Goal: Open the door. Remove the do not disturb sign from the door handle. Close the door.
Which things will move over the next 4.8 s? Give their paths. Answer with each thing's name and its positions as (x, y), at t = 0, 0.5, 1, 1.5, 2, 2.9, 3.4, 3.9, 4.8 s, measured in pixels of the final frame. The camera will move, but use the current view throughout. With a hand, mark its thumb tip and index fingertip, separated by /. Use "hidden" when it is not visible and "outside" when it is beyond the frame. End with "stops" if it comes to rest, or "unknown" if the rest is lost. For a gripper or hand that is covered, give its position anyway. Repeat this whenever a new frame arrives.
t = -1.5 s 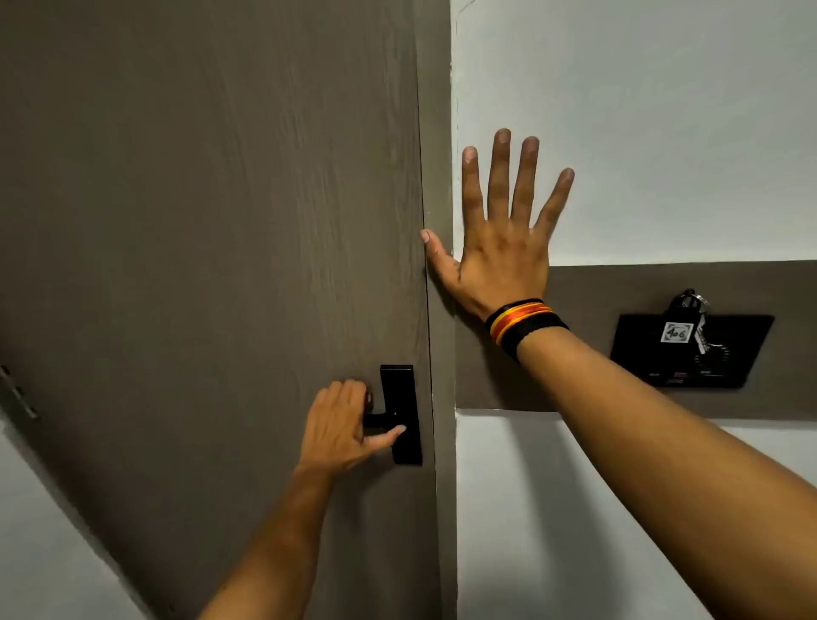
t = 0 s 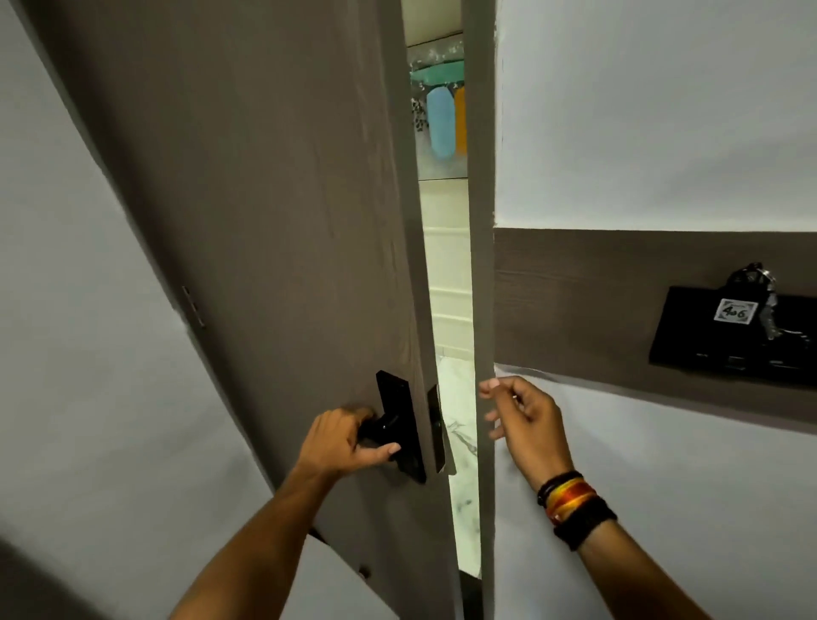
brown wooden door with black handle: (287, 281) (243, 355) (151, 429) (106, 453) (116, 463) (111, 455) (114, 442) (201, 405) (302, 321)
white do not disturb sign: hidden (366, 525) outside outside outside (236, 605) (236, 499) (367, 507) (531, 488)
left hand: (397, 440)/(365, 439) (298, 523)/(264, 502) outside/(144, 573) outside outside outside/(74, 612) outside/(98, 602) (206, 589)/(195, 562) (413, 432)/(366, 430)
right hand: (497, 384)/(483, 389) (366, 478)/(360, 468) (236, 593)/(237, 577) outside outside (192, 531)/(159, 472) (255, 451)/(261, 447) (368, 467)/(380, 447) (524, 420)/(545, 430)

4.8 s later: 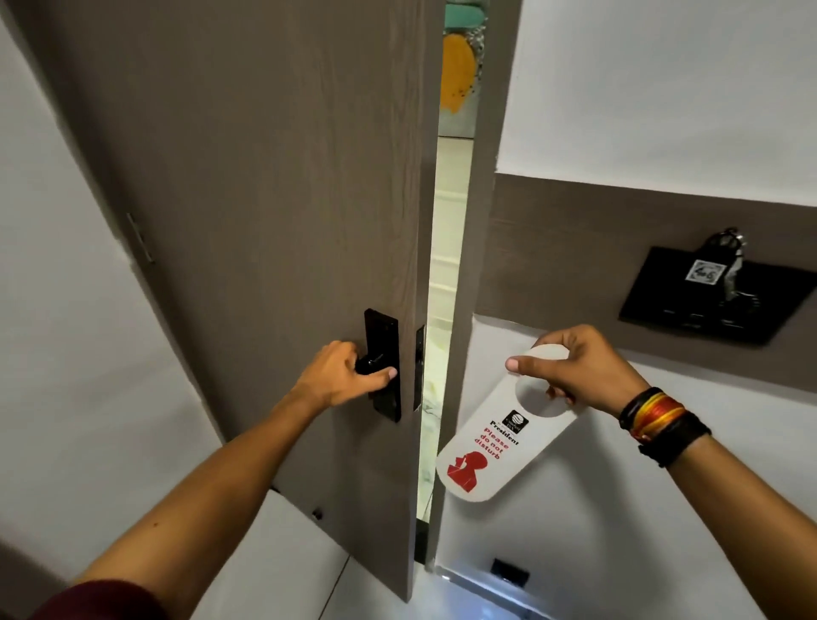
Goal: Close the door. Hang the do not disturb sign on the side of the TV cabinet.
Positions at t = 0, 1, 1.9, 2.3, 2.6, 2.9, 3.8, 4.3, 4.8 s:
brown wooden door with black handle: (281, 256) (309, 240) (308, 248) (291, 253) (291, 253) (291, 253) (291, 253) hidden hidden
white do not disturb sign: (507, 424) (508, 389) (493, 383) (484, 386) (454, 392) (470, 401) outside outside outside
left hand: (392, 375)/(343, 371) (434, 310)/(407, 338) (439, 316)/(392, 325) (447, 364)/(453, 368) (426, 379)/(434, 380) (437, 392)/(445, 396) outside outside outside
right hand: (509, 361)/(523, 373) (513, 334)/(528, 349) (490, 324)/(504, 338) (479, 323)/(496, 334) (453, 305)/(470, 318) (498, 431)/(499, 428) outside outside outside

